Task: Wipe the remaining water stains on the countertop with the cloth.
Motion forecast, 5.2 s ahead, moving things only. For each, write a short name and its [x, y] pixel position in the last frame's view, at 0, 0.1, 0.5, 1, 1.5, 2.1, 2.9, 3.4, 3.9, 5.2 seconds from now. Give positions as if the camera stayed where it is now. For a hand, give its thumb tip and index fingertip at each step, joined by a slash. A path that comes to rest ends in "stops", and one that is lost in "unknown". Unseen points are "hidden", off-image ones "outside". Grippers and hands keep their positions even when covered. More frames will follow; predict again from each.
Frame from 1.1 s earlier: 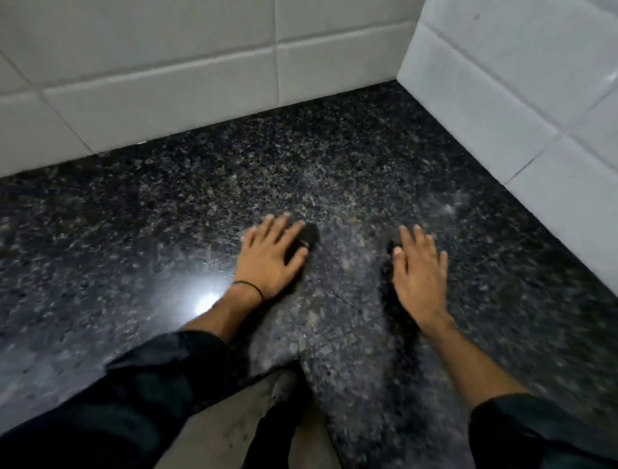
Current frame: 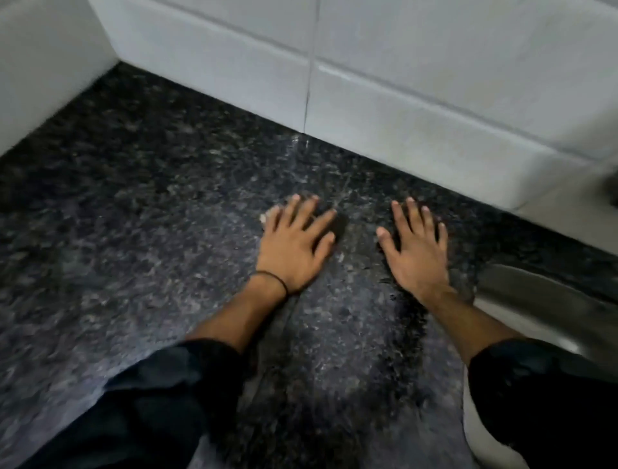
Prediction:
small dark grey cloth: [304, 224] [273, 175] [349, 164] [348, 214] [425, 300] [433, 213] [386, 364] [337, 384] [209, 325] outside
left hand: [328, 237]/[329, 216] [303, 183]/[298, 165] [371, 178]/[370, 162] [370, 234]/[369, 212] [423, 271]/[418, 240] [348, 277]/[337, 246] [322, 322]/[313, 287] outside/[155, 460] outside outside/[343, 452]
right hand: [384, 230]/[400, 205] [384, 229]/[399, 203] [402, 227]/[410, 204] [422, 239]/[429, 202] [459, 261]/[458, 239] [416, 229]/[417, 205] [371, 401]/[357, 359] [311, 432]/[301, 383] [182, 369]/[167, 333] outside

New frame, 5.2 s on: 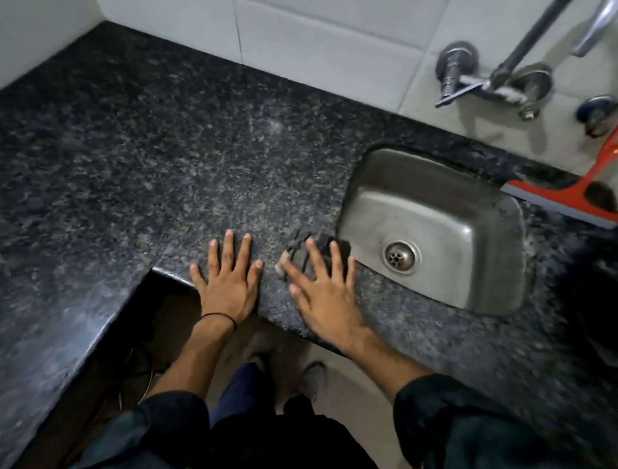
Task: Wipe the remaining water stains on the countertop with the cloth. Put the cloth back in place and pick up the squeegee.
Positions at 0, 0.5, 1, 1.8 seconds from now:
small dark grey cloth: [313, 255] [376, 300] [416, 325] [601, 343]
left hand: [258, 261]/[246, 235] [298, 274]/[294, 242] [313, 293]/[318, 263] [441, 274]/[435, 277]
right hand: [295, 287]/[287, 257] [342, 323]/[348, 291] [391, 344]/[401, 311] [585, 351]/[581, 322]

